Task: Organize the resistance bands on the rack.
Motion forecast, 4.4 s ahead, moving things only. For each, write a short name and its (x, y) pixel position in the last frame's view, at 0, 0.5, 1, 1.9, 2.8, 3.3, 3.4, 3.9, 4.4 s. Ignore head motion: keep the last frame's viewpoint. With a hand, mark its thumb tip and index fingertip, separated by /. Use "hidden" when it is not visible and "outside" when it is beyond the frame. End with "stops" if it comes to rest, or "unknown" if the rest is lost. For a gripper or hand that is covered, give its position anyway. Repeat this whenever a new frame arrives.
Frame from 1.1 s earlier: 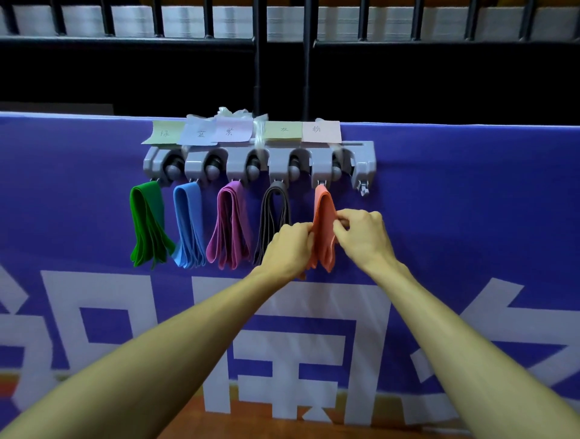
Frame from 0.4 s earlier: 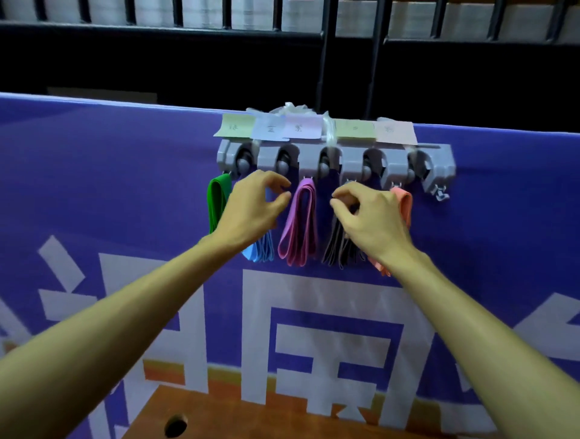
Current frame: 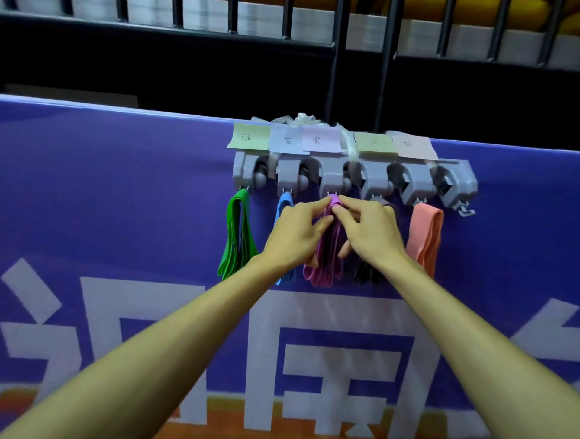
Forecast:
left hand: (330, 213)/(338, 196) (318, 228)/(323, 232) (313, 231)/(317, 237) (332, 204)/(332, 188) (336, 196)/(338, 192) (330, 212)/(320, 196) (330, 221)/(323, 203) (309, 231)/(317, 232) (307, 231)/(314, 233)
right hand: (337, 204)/(330, 201) (336, 205)/(339, 193) (356, 213)/(345, 214) (341, 205)/(336, 192) (344, 198)/(338, 193) (333, 210)/(337, 203) (334, 212)/(335, 211) (353, 222)/(352, 224) (323, 224)/(342, 233)

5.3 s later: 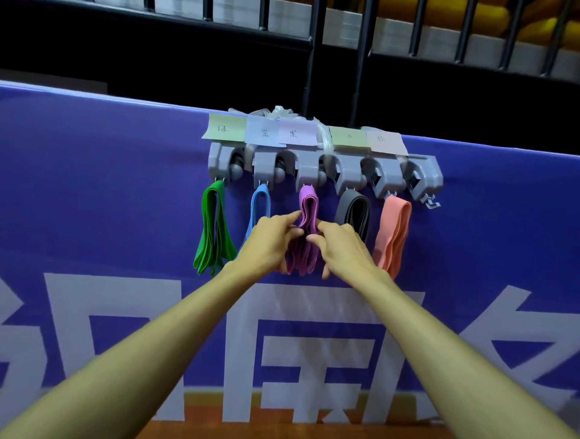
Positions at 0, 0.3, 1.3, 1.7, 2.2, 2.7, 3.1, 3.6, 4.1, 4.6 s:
purple resistance band: (305, 231) (303, 233) (288, 258) stops
blue resistance band: (259, 206) (259, 206) (259, 206) (245, 232) (249, 230) (244, 228) (250, 231) (232, 249) stops
left hand: (296, 228)/(307, 217) (302, 207)/(301, 184) (244, 180)/(254, 173) (254, 205)/(254, 195) (264, 232)/(262, 214) (243, 216)/(253, 208) (256, 186)/(264, 181) (187, 188)/(196, 182) (206, 192)/(212, 180) (208, 201)/(208, 184)
right hand: (311, 234)/(308, 229) (309, 221)/(323, 193) (320, 189)/(312, 184) (266, 198)/(275, 190) (270, 212)/(267, 225) (263, 194)/(266, 203) (266, 183)/(262, 192) (233, 184)/(236, 181) (213, 181)/(212, 194) (212, 192)/(211, 195)

